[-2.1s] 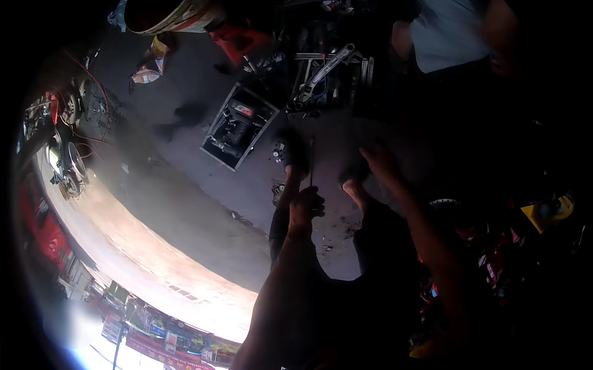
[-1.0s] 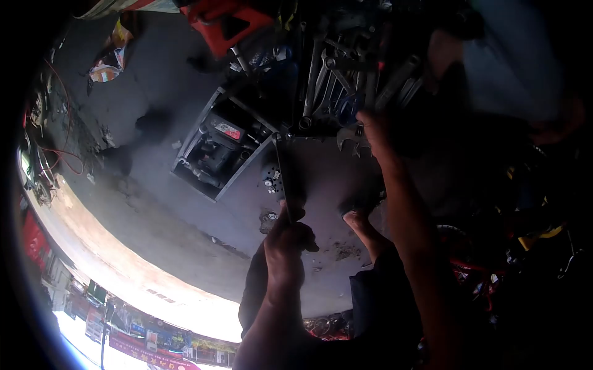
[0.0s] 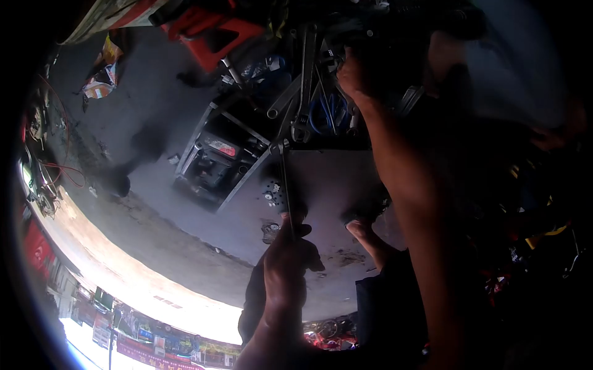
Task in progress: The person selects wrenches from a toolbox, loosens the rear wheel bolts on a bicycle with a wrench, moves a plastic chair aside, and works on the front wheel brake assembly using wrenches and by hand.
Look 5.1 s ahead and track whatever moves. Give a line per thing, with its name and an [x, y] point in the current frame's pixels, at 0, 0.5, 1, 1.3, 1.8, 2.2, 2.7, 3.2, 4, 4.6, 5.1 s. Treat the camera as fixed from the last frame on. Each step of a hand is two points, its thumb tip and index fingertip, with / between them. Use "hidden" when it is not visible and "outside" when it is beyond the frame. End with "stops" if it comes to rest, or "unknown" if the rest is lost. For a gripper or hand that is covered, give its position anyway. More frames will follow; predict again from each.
long open-end wrench: [287, 190] [299, 192] hidden hidden hidden hidden hidden hidden hidden hidden hidden
small silver open-end wrench: hidden [343, 73] [416, 297] outside hidden hidden hidden hidden hidden hidden hidden
left hand: [308, 244]/[312, 242] [311, 237]/[318, 228] [371, 282]/[368, 259] outside outside outside unknown
right hand: [341, 62]/[341, 55] [347, 86]/[351, 85] [413, 325]/[418, 316] outside unknown

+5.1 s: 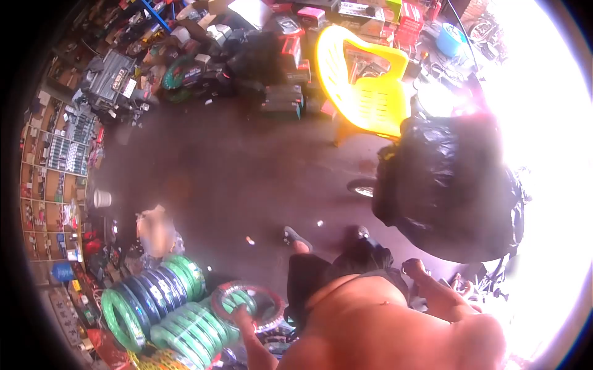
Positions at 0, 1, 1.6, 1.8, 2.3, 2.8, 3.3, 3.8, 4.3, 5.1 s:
long open-end wrench: [322, 181] [306, 46] hidden hidden hidden [120, 122] [132, 122] [239, 195] [281, 246] hidden
yellow plastic chair: [363, 92] [365, 98] [369, 96] [355, 96] [232, 102] [177, 119] [187, 111] [198, 109] stops
left hand: [242, 304]/[241, 303] [318, 51]/[309, 55] [327, 35]/[330, 35] [298, 21]/[302, 20] [156, 60]/[160, 58] [129, 121]/[130, 122] [136, 122]/[134, 127] [233, 202]/[236, 203] [275, 250]/[276, 243] [369, 247]/[363, 247]
right hand: [405, 271]/[405, 268] [382, 121]/[379, 133] [413, 114]/[409, 116] [408, 103]/[403, 104] [259, 87]/[258, 88] [193, 147]/[205, 143] [229, 190]/[239, 195] [242, 239]/[250, 239] [275, 285]/[275, 282] [375, 243]/[374, 240]

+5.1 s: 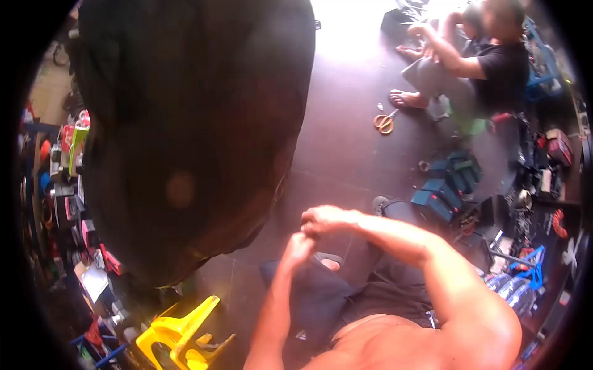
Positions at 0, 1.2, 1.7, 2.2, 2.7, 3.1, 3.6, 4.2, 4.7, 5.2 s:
long open-end wrench: hidden [272, 202] [286, 202] [276, 194] [267, 186] [266, 187] [266, 187] [267, 186] [267, 186] [283, 193]
left hand: [315, 237]/[314, 245] [271, 197]/[272, 196] [297, 203]/[297, 201] [287, 195]/[285, 194] [268, 190]/[267, 187] [267, 190]/[268, 186] [267, 190]/[267, 186] [267, 190]/[269, 186] [268, 190]/[268, 186] [270, 195]/[265, 191]
right hand: [305, 232]/[305, 225] [285, 193]/[285, 196] [276, 189]/[274, 189] [277, 190]/[275, 188] [275, 188]/[271, 181] [274, 188]/[268, 184] [274, 188]/[268, 184] [276, 187]/[270, 183] [273, 188]/[274, 190] [272, 187]/[273, 191]

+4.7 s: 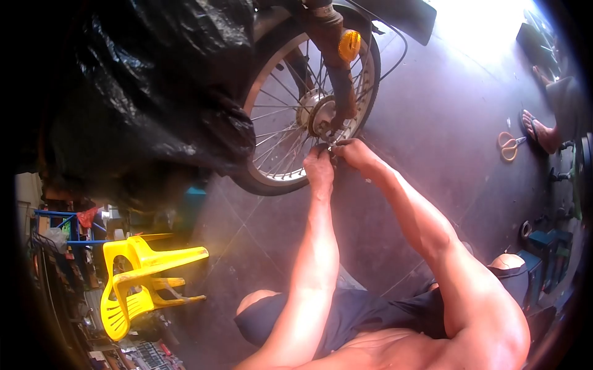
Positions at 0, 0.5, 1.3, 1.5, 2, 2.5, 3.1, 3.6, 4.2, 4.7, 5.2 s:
long open-end wrench: [328, 144] [347, 165] [333, 143] [331, 145] [331, 147] [329, 146] [330, 146] [330, 143] [333, 140] stops
small silver open-end wrench: hidden hidden [315, 158] [315, 157] [332, 167] [345, 166] [344, 167] [344, 170] [349, 170] [349, 170] [322, 162]
left hand: [326, 150]/[330, 146] [325, 158]/[321, 149] [317, 152]/[311, 153] [318, 148]/[317, 149] [338, 160]/[333, 154] [350, 162]/[343, 153] [350, 161]/[346, 157] [350, 164]/[346, 160] [354, 163]/[347, 157] [355, 161]/[347, 156] [326, 152]/[325, 151]
right hand: [335, 149]/[335, 155] [335, 148]/[333, 156] [331, 149]/[327, 145] [330, 152]/[322, 145] [331, 153]/[322, 151] [328, 161]/[318, 153] [330, 159]/[321, 160] [331, 153]/[323, 148] [339, 145]/[335, 145] stops

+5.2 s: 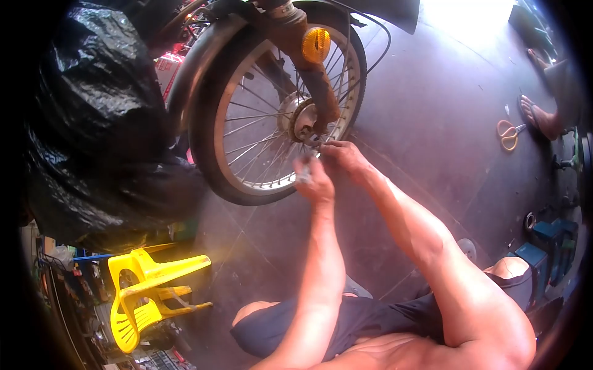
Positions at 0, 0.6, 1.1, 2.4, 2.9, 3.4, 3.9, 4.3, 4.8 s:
long open-end wrench: [320, 144] [388, 113] [466, 77] hidden hidden hidden hidden hidden hidden
left hand: [312, 158]/[310, 157] [409, 115]/[406, 111] [494, 97]/[482, 79] [304, 152]/[309, 149] [309, 150]/[313, 145] stops
right hand: [324, 149]/[319, 150] [443, 88]/[429, 69] [495, 107]/[478, 75] [314, 150]/[312, 145] [313, 147]/[310, 144] [311, 148]/[311, 144] stops

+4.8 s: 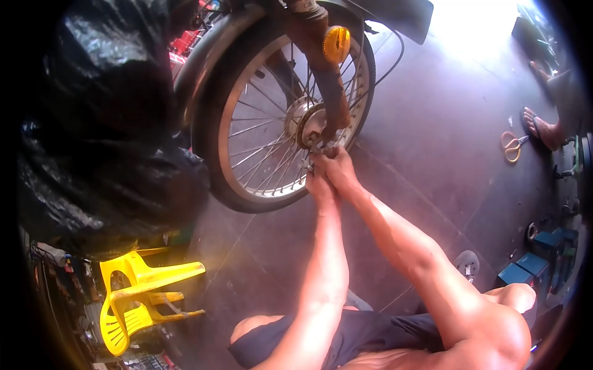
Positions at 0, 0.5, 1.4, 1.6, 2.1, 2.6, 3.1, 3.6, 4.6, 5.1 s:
small silver open-end wrench: [317, 174] [319, 175] [322, 178] [324, 178] [326, 181] stops
left hand: [316, 159]/[324, 157] [318, 160]/[322, 156] [318, 161]/[323, 163] [317, 160]/[321, 164] [319, 163]/[325, 167] stops
right hand: [317, 153]/[320, 152] [322, 159]/[319, 157] [340, 156]/[334, 146] [343, 150]/[345, 143] [342, 149]/[344, 144] [343, 145]/[343, 142] [339, 151]/[338, 148] [330, 162]/[335, 149] [341, 156]/[346, 142] [328, 153]/[327, 144]

